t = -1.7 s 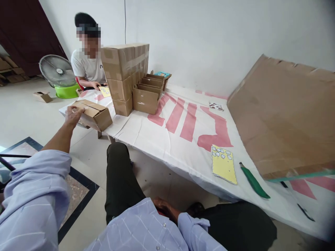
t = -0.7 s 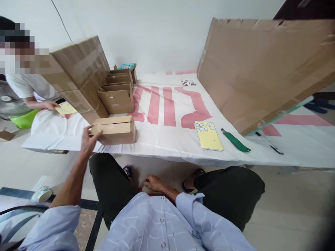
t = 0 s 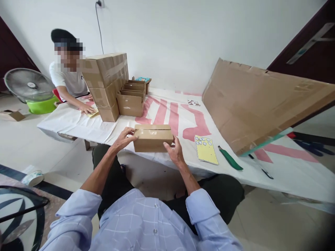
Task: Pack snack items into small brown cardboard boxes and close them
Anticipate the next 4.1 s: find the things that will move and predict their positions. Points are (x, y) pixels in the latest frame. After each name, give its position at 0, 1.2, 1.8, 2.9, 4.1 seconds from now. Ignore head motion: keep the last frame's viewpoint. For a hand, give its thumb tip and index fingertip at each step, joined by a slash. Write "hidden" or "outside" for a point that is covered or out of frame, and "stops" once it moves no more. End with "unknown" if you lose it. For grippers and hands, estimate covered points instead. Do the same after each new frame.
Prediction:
green utility knife: (230, 159) (230, 153) (158, 135) (190, 130) (229, 164)
left hand: (137, 136)/(136, 134) (142, 143)/(138, 141) (142, 143)/(140, 135) (142, 142)/(140, 133) (143, 143)/(143, 132)
right hand: (163, 142)/(169, 133) (228, 150)/(228, 152) (158, 136)/(156, 137) (189, 131)/(191, 133) (150, 131)/(147, 127)

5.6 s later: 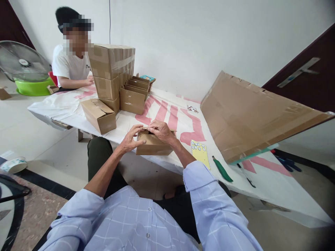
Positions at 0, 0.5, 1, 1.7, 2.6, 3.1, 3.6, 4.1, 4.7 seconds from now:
small brown cardboard box: (154, 142) (157, 143) (156, 143) (156, 142) (156, 142) (156, 142) (158, 144) (156, 142) (149, 116)
purple soft packet: hidden hidden hidden hidden (156, 141) (156, 141) (154, 141) (156, 132) (170, 132)
left hand: (145, 141)/(146, 131) (146, 143)/(146, 133) (147, 141)/(146, 132) (147, 141)/(147, 134) (150, 143)/(148, 129) (148, 136)/(149, 126) (148, 140)/(150, 125) (144, 146)/(143, 119) (138, 123)/(132, 108)
right hand: (148, 128)/(146, 131) (162, 120)/(162, 124) (155, 133)/(157, 133) (170, 137)/(168, 134) (166, 147)/(164, 149) (167, 140)/(164, 142) (158, 145)/(156, 142) (161, 137)/(158, 129) (174, 133)/(173, 125)

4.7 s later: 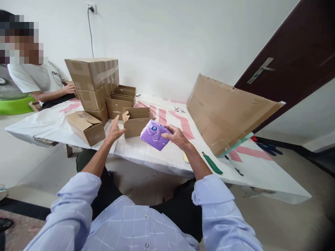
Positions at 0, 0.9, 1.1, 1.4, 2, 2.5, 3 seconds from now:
purple soft packet: (155, 135) (146, 123) (146, 136) (144, 142) (144, 134) (142, 138) (123, 139)
left hand: (127, 130)/(119, 116) (143, 130)/(136, 114) (143, 142)/(137, 129) (143, 148)/(139, 137) (143, 141)/(138, 129) (140, 147)/(133, 127) (125, 146)/(120, 135)
right hand: (160, 135)/(159, 128) (151, 133)/(157, 121) (149, 143)/(152, 134) (148, 149)/(150, 142) (149, 142)/(150, 134) (145, 151)/(154, 135) (143, 143)/(148, 133)

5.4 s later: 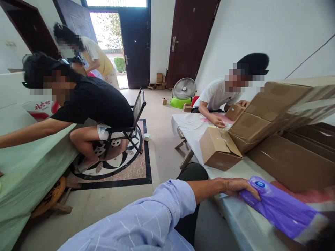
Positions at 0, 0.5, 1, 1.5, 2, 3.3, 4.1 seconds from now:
purple soft packet: (280, 208) (268, 198) (274, 189) (270, 175) (271, 170) (308, 192) (308, 192)
left hand: (269, 202)/(272, 201) (253, 194)/(256, 188) (262, 185)/(262, 175) (262, 182)/(253, 167) (273, 182)/(263, 170) outside/(300, 229) (285, 238)/(306, 217)

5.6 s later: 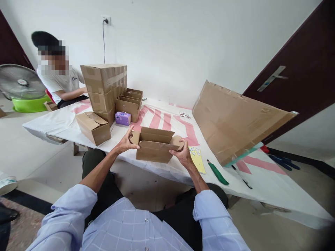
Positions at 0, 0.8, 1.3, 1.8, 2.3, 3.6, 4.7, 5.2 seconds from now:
small brown cardboard box: (155, 146) (139, 133) (134, 129) (127, 118) (123, 115) (130, 108) (128, 110) (128, 110)
small brown cardboard box: (93, 128) (93, 128) (93, 128) (93, 128) (93, 128) (93, 128) (105, 130) (106, 130)
left hand: (140, 147)/(134, 125) (131, 145)/(121, 134) (130, 140)/(115, 132) (135, 135)/(123, 128) (134, 129)/(118, 122) (139, 120)/(126, 115) (102, 121)/(95, 114) (97, 125)/(87, 121)
right hand: (168, 150)/(178, 141) (147, 145)/(150, 137) (141, 143)/(146, 134) (134, 134)/(133, 128) (147, 144)/(146, 141) (152, 147)/(150, 145) (146, 144)/(146, 140) (115, 143)/(119, 130)

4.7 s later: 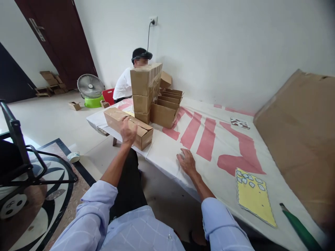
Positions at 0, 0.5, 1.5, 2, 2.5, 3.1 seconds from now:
green utility knife: (301, 230) (301, 230) (293, 221) hidden hidden (206, 164)
small brown cardboard box: (138, 132) (139, 132) (180, 156) (182, 157) (182, 156) (175, 156)
left hand: (136, 124)/(131, 117) (132, 127)/(125, 122) (162, 151)/(160, 145) (166, 151)/(161, 146) (168, 152)/(162, 146) (161, 153)/(157, 147)
right hand: (177, 155)/(178, 149) (145, 148)/(151, 135) (273, 208)/(275, 211) unknown

